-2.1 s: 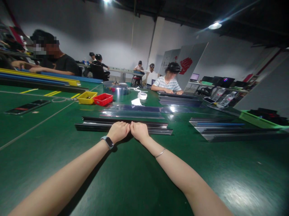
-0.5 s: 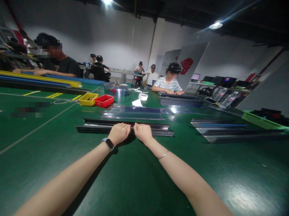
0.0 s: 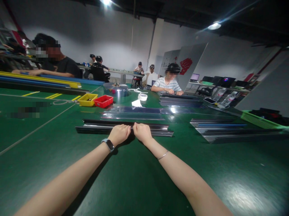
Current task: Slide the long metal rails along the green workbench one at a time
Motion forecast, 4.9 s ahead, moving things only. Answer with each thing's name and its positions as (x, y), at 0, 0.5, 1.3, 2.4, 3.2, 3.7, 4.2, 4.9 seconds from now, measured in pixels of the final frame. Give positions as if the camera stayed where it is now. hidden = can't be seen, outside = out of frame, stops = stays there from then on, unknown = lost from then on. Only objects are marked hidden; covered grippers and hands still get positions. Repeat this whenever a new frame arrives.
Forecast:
long black metal rail: (125, 128) (125, 129) (124, 129) (121, 128) (118, 128) (117, 128) stops

